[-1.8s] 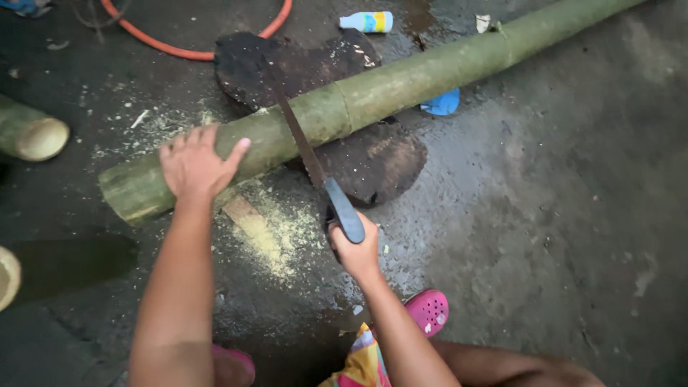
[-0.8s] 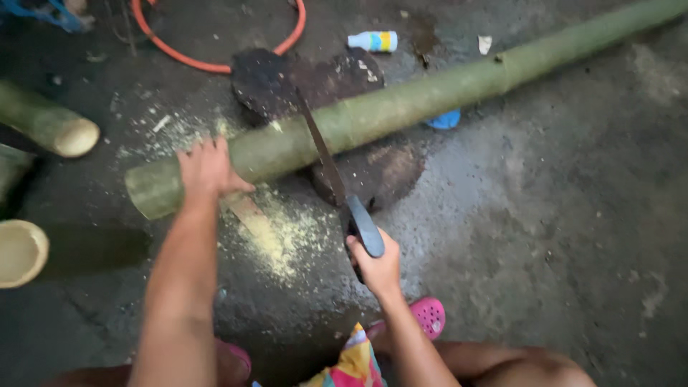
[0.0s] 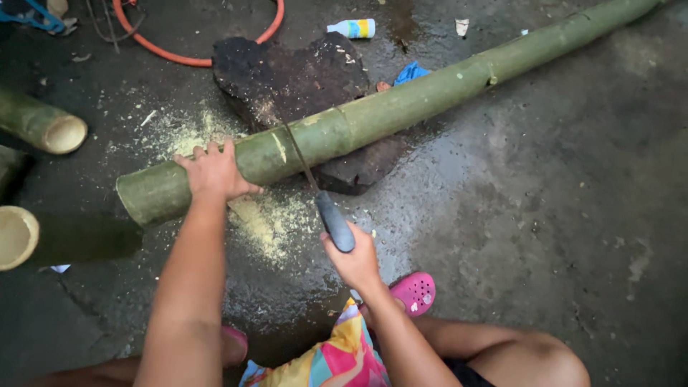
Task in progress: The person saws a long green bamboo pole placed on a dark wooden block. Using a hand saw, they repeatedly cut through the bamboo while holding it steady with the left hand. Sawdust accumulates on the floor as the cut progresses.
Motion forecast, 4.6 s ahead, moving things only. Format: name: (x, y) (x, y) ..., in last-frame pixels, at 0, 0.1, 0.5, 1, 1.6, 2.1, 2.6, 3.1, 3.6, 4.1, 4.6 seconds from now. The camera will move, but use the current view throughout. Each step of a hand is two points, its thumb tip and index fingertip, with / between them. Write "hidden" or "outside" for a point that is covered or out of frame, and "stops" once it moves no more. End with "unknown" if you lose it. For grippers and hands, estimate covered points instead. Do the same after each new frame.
hand saw with gray handle: (310, 180) (307, 181) (308, 194) (273, 140) (282, 161) (295, 191) (271, 136) (295, 184) (280, 162) (269, 132) (299, 195)
right hand: (324, 239)/(331, 237) (322, 241)/(326, 237) (331, 260)/(335, 258) (285, 186)/(291, 184) (298, 209)/(304, 201) (312, 252)/(318, 242) (276, 176)/(282, 170) (313, 239)/(319, 234) (295, 215)/(304, 212) (283, 175)/(288, 175) (318, 256)/(322, 255)

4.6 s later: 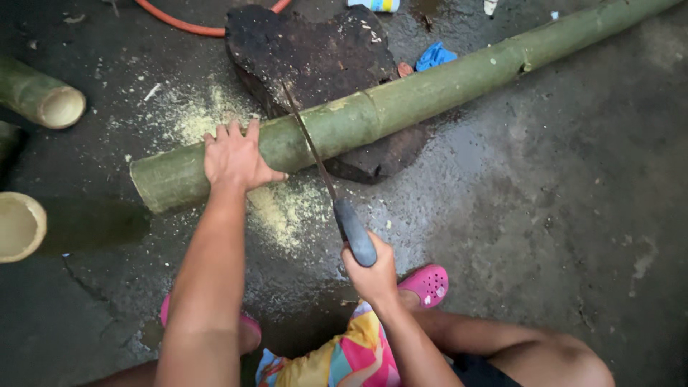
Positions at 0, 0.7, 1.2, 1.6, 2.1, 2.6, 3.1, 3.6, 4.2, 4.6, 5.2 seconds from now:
hand saw with gray handle: (327, 183) (328, 180) (304, 126) (330, 186) (324, 109) (369, 145) (371, 160) (365, 153) (364, 154) (362, 151) (370, 156)
long green bamboo pole: (406, 100) (404, 102) (404, 100) (408, 102) (403, 97) (420, 98) (444, 97) (437, 89) (434, 94) (430, 90) (435, 98)
left hand: (284, 181)/(251, 117) (285, 181)/(251, 118) (283, 179)/(251, 115) (286, 180)/(251, 117) (287, 178)/(250, 120) (348, 198)/(354, 152) (260, 190)/(231, 137) (264, 195)/(225, 136) (262, 197)/(225, 136) (257, 199)/(228, 135) (252, 190)/(217, 133)
right hand: (345, 248)/(348, 246) (349, 245)/(353, 242) (324, 174)/(329, 172) (349, 253)/(352, 250) (341, 162)/(345, 163) (390, 200)/(394, 201) (386, 208)/(387, 211) (380, 200)/(382, 202) (381, 200)/(383, 202) (380, 198)/(382, 201) (385, 200)/(390, 206)

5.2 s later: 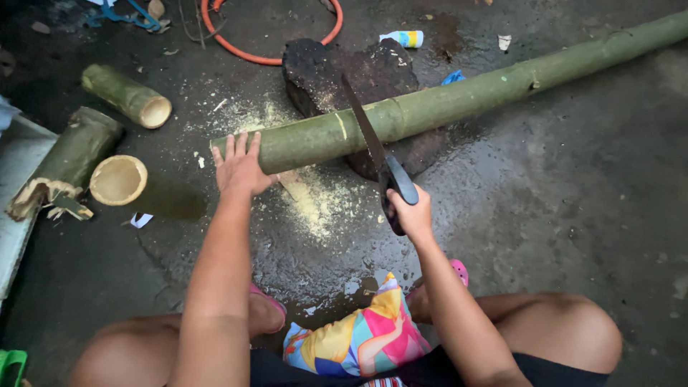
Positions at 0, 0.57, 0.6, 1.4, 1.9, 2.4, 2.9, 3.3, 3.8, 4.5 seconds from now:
hand saw with gray handle: (376, 153) (375, 155) (376, 154) (366, 149) (341, 161) (338, 156) (341, 165) (326, 134) (340, 166) (342, 174)
long green bamboo pole: (433, 109) (433, 108) (434, 107) (422, 108) (417, 111) stops
left hand: (278, 181)/(256, 132) (280, 183)/(254, 130) (280, 183)/(254, 130) (336, 144)/(301, 116) (320, 172)/(302, 117) (320, 172)/(298, 124) (320, 169)/(299, 122) (319, 173)/(300, 121) (320, 169)/(297, 120) (315, 171)/(294, 128)
right hand: (389, 192)/(394, 198) (386, 196)/(388, 201) (386, 196)/(388, 201) (376, 193)/(383, 194) (350, 207)/(361, 208) (355, 207)/(361, 204) (356, 214)/(360, 210) (333, 172)/(340, 172) (354, 222)/(357, 221) (353, 227)/(357, 224)

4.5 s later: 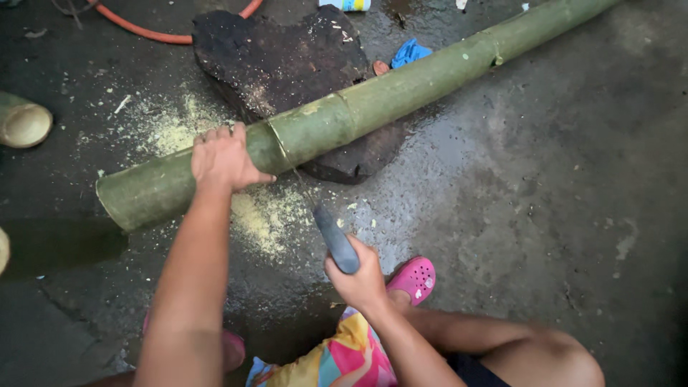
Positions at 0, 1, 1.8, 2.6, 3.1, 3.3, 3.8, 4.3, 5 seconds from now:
hand saw with gray handle: (307, 193) (286, 154) (288, 153) (340, 125) (328, 149) (317, 152) (317, 158) (306, 157) (325, 161)
long green bamboo pole: (381, 99) (377, 96) (381, 98) (387, 94) (403, 93) (410, 94) (418, 90) (405, 90) (390, 93)
left hand: (273, 182)/(237, 129) (273, 182)/(234, 126) (276, 184)/(237, 127) (310, 179)/(296, 116) (186, 167)/(145, 152) (170, 166)/(152, 176) (158, 162)/(172, 173) (108, 165)/(130, 179) (281, 178)/(237, 117)
right hand: (328, 256)/(332, 251) (304, 206)/(309, 194) (305, 205)/(310, 190) (364, 188)/(367, 190) (351, 201)/(355, 197) (339, 200)/(344, 200) (318, 214)/(326, 208) (324, 213)/(329, 216) (344, 216)/(349, 214)

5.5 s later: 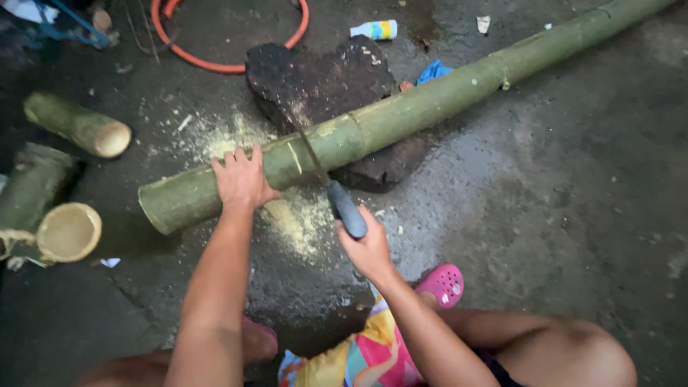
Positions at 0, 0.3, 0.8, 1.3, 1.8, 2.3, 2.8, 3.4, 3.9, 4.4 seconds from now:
hand saw with gray handle: (321, 175) (320, 177) (311, 192) (300, 160) (317, 197) (298, 164) (291, 151) (312, 193) (291, 150) (291, 154)
right hand: (338, 224)/(347, 223) (333, 230)/(339, 229) (325, 248)/(331, 245) (315, 207)/(319, 202) (334, 257)/(338, 256) (308, 214)/(315, 208) (304, 195)/(310, 188) (331, 255)/(336, 252) (305, 196)/(310, 190) (303, 199)/(311, 192)

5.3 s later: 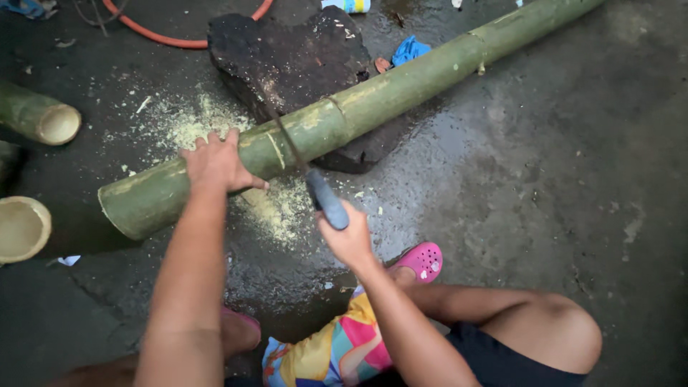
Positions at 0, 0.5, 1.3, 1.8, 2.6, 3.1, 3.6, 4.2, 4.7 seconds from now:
hand saw with gray handle: (300, 162) (295, 181) (291, 175) (281, 150) (284, 159) (266, 121) (296, 174) (280, 150) (270, 133)
right hand: (319, 216)/(323, 211) (314, 239)/(318, 235) (314, 231)/(319, 229) (300, 206)/(305, 202) (303, 212)/(309, 208) (281, 166)/(288, 164) (321, 238)/(326, 236) (299, 203)/(304, 193) (286, 178)/(292, 169)

